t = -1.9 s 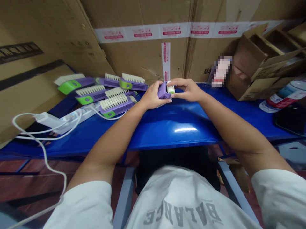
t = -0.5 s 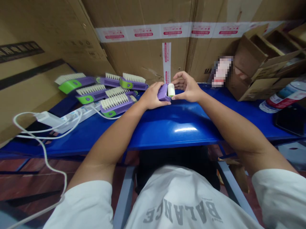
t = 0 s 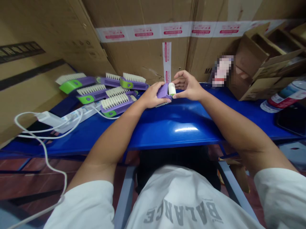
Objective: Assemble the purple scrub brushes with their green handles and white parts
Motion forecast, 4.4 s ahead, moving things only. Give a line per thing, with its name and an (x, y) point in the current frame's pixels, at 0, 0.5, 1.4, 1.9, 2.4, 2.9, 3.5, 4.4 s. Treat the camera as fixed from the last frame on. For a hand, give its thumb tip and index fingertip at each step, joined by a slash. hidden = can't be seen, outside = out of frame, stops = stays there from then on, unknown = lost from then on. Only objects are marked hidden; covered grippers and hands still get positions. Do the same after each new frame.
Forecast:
right hand: (174, 101)/(172, 80) (175, 103)/(172, 81) (173, 104)/(168, 86) (172, 103)/(169, 89) stops

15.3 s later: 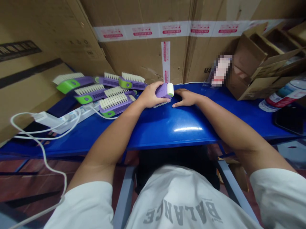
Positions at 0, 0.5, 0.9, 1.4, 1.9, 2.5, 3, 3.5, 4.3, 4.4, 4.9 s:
clear plastic cover: (207, 86) (207, 86) (207, 86) (205, 83) (194, 87) (188, 89) (183, 88) (180, 88) (178, 85) stops
right hand: (171, 108)/(170, 95) (178, 93)/(185, 84) (189, 88)/(203, 79) (197, 88)/(200, 84) (188, 93)/(191, 88) (182, 97)/(184, 83) (179, 96)/(179, 82) (176, 97)/(176, 80) (171, 97)/(170, 80) (171, 97)/(170, 80) (174, 100)/(170, 81)

